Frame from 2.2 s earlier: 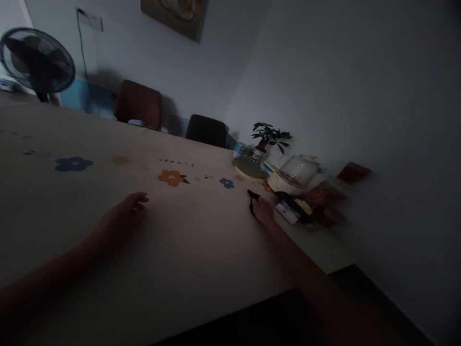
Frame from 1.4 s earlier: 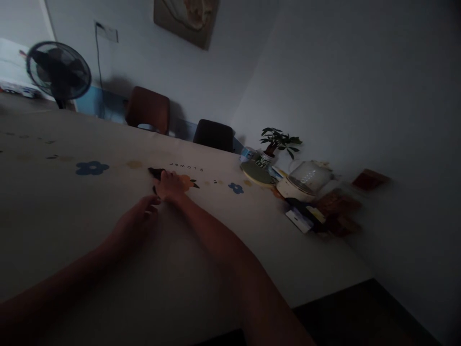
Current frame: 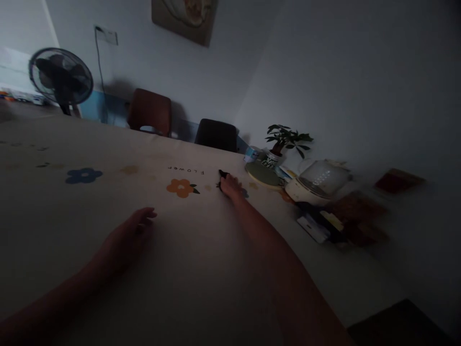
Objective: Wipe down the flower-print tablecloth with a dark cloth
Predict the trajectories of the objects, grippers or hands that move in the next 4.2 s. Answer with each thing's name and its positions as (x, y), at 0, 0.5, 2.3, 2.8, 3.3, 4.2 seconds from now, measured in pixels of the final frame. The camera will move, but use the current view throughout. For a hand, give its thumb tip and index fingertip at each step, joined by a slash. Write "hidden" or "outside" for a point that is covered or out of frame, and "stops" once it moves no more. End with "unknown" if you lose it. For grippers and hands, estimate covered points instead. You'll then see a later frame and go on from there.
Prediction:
dark cloth: (222, 179) (171, 190) (68, 155) outside (74, 177) (178, 210)
left hand: (150, 224)/(152, 213) (149, 223)/(151, 211) (84, 159)/(83, 155) (22, 157)/(7, 153) (80, 192)/(87, 186) (178, 227)/(185, 212)
right hand: (222, 178)/(224, 179) (178, 180)/(173, 182) (252, 209)/(246, 219) (251, 212)/(247, 218) (245, 215)/(239, 225) (251, 211)/(246, 220)

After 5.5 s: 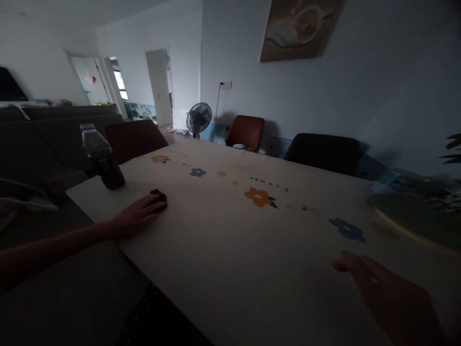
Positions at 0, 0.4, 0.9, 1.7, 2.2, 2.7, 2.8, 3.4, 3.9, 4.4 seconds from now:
dark cloth: (158, 199) (220, 227) (307, 293) (154, 197) (242, 212) (225, 188) (236, 186) (206, 160) (274, 179) (382, 230)
left hand: (156, 214)/(163, 204) (226, 266)/(228, 235) outside/(332, 324) (155, 211)/(160, 200) (239, 220)/(246, 218) unknown
right hand: (345, 257)/(336, 269) (342, 257)/(331, 269) (356, 255)/(348, 267) (346, 258)/(339, 271) (349, 254)/(343, 273) (345, 254)/(343, 276) (339, 255)/(339, 278) (342, 259)/(337, 280) (341, 259)/(338, 283) (407, 264)/(383, 281)

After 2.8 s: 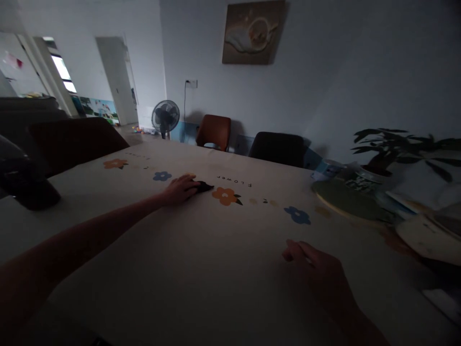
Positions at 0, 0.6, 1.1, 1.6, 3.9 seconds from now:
dark cloth: (199, 187) (170, 161) (237, 175) (319, 211) (298, 190)
left hand: (193, 188)/(199, 183) (175, 166)/(169, 165) (237, 187)/(235, 183) (331, 227)/(329, 224) (294, 200)/(296, 200)
right hand: (288, 241)/(290, 262) (291, 244)/(289, 263) (290, 245)/(289, 267) (333, 241)/(319, 258) unknown

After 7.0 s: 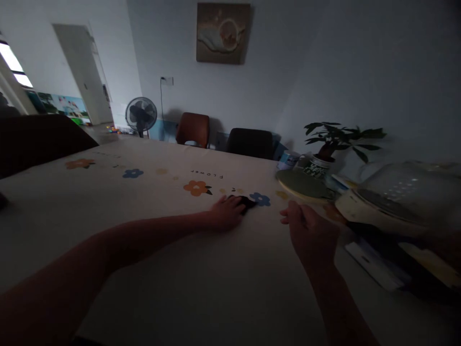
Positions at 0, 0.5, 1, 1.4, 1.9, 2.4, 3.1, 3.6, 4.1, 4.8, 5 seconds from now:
dark cloth: (245, 203) (182, 193) (120, 184) (206, 227) (243, 246) (290, 270) (90, 213) (65, 180) (133, 179) (239, 226) (204, 201)
right hand: (290, 202)/(284, 216) (279, 205)/(274, 218) (270, 206)/(267, 220) (270, 205)/(267, 220) (282, 204)/(276, 217) (285, 203)/(278, 216) (266, 210)/(263, 220) (264, 210)/(263, 220) (260, 210)/(258, 221) (276, 208)/(269, 217) (274, 207)/(269, 218)

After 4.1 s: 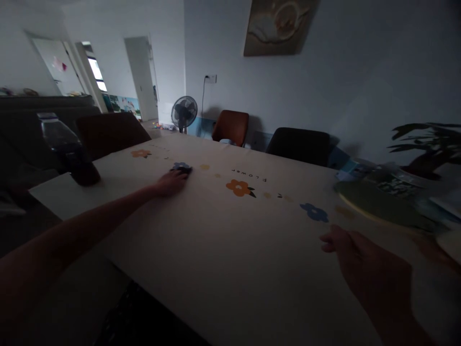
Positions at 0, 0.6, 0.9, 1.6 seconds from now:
dark cloth: (182, 172) (292, 239) (250, 204) (225, 208)
left hand: (192, 186)/(194, 185) (276, 237)/(289, 236) (245, 205)/(253, 200) (169, 178)/(174, 176)
right hand: (332, 229)/(323, 240) (357, 231)/(340, 239) (353, 229)/(339, 240) (254, 220)/(253, 213)

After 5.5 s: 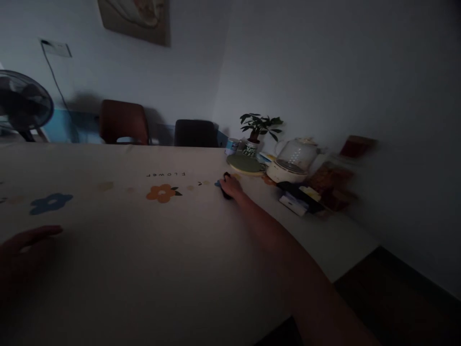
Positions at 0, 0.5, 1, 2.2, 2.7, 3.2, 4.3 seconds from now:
dark cloth: (225, 186) (126, 186) (96, 188) (175, 165) outside outside (189, 177)
right hand: (218, 181)/(223, 180) (111, 184)/(120, 182) (88, 187)/(93, 186) (167, 165)/(172, 162) outside outside (182, 180)/(185, 174)

